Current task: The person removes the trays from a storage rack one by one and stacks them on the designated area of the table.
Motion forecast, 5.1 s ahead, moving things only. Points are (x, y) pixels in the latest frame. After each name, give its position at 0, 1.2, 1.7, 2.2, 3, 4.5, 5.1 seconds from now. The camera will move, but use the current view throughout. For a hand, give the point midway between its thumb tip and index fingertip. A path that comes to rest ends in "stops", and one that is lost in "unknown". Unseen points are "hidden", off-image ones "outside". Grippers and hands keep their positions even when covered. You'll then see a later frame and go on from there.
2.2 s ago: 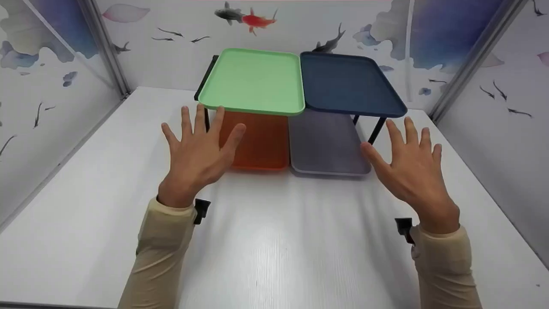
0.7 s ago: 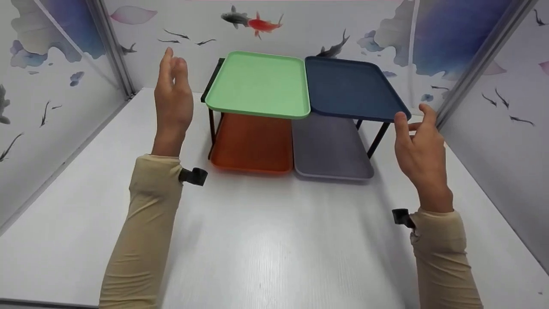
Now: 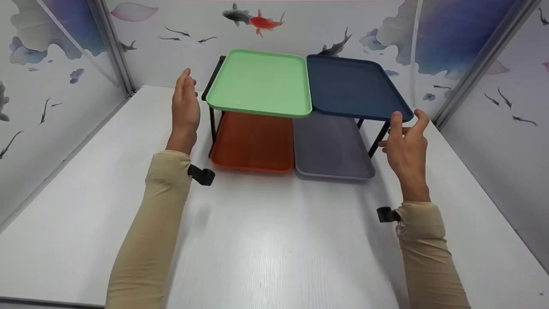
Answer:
dark blue tray: (355, 86) (354, 86) (357, 88) (363, 91) (373, 98) (379, 122) (379, 131)
left hand: (194, 74) (214, 85) stops
right hand: (411, 111) (406, 109) (410, 113) (420, 116) (440, 127) (462, 149) (466, 158)

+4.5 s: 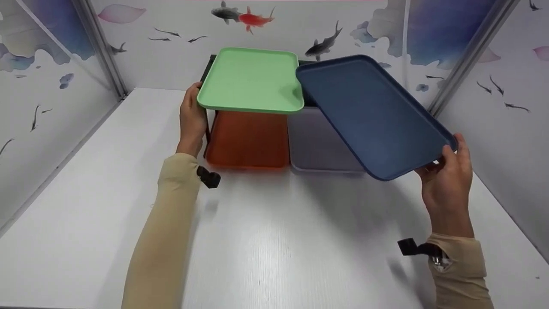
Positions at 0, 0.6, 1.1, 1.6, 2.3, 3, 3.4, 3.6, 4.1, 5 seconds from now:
dark blue tray: (371, 114) (372, 124) (370, 128) (361, 135) (350, 147) (339, 156) (335, 161) (331, 165) (323, 178) (311, 192)
right hand: (455, 138) (459, 146) (457, 149) (451, 148) (440, 148) (427, 148) (421, 148) (416, 148) (405, 149) (385, 155)

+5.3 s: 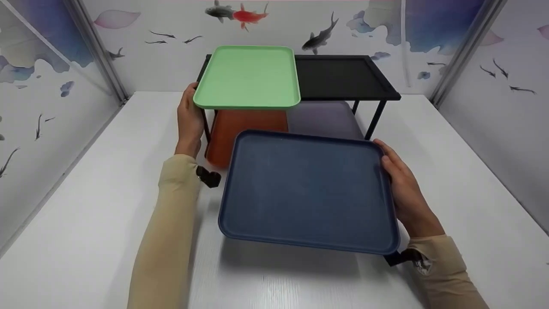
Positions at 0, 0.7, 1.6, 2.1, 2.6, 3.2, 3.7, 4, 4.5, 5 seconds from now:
dark blue tray: (310, 191) (307, 196) (301, 206) (302, 208) (302, 209) stops
right hand: (380, 147) (374, 152) (365, 159) (363, 160) (363, 164) (361, 171) (364, 174) stops

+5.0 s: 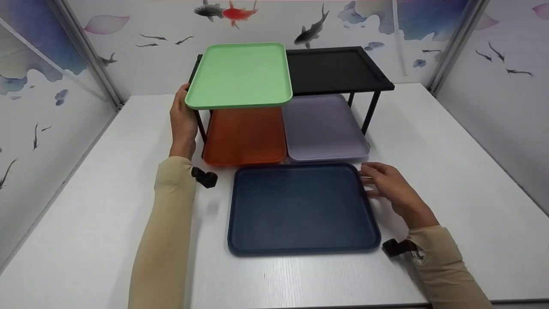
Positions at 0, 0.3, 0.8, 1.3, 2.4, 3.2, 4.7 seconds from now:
light green tray: (241, 75) (241, 75) (241, 75) (241, 75) (241, 75) (242, 75) (294, 84)
right hand: (364, 165) (363, 164) (362, 148) (343, 120) (298, 92) (290, 90) (355, 104)

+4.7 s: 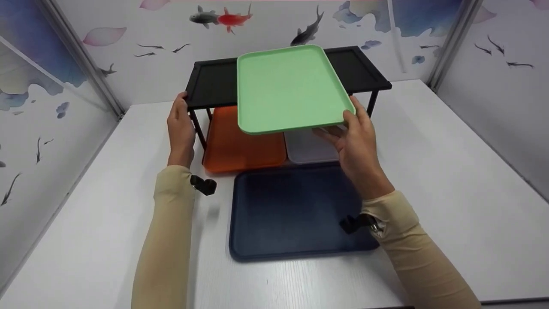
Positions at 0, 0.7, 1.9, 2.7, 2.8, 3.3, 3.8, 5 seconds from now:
light green tray: (290, 88) (316, 93) (341, 113) (336, 123) (335, 126) (328, 136) (323, 144) (316, 156)
right hand: (352, 105) (389, 109) (421, 123) (419, 124) (418, 124) (413, 126) (408, 127) (398, 131)

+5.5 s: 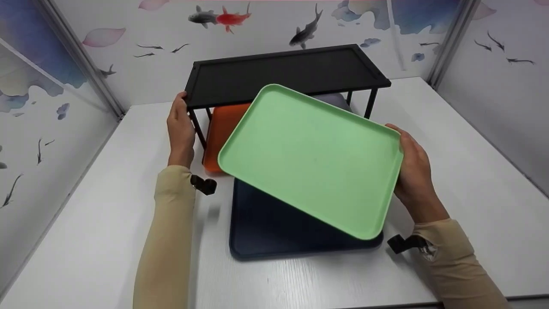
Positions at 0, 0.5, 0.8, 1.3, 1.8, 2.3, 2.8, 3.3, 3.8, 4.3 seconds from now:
light green tray: (313, 158) (311, 164) (310, 170) (310, 176) (311, 180) (313, 186) (316, 191) (317, 196) (315, 198) (312, 197)
right hand: (394, 129) (391, 131) (387, 133) (384, 135) (380, 138) (379, 141) (377, 144) (375, 146) (371, 148) (369, 152)

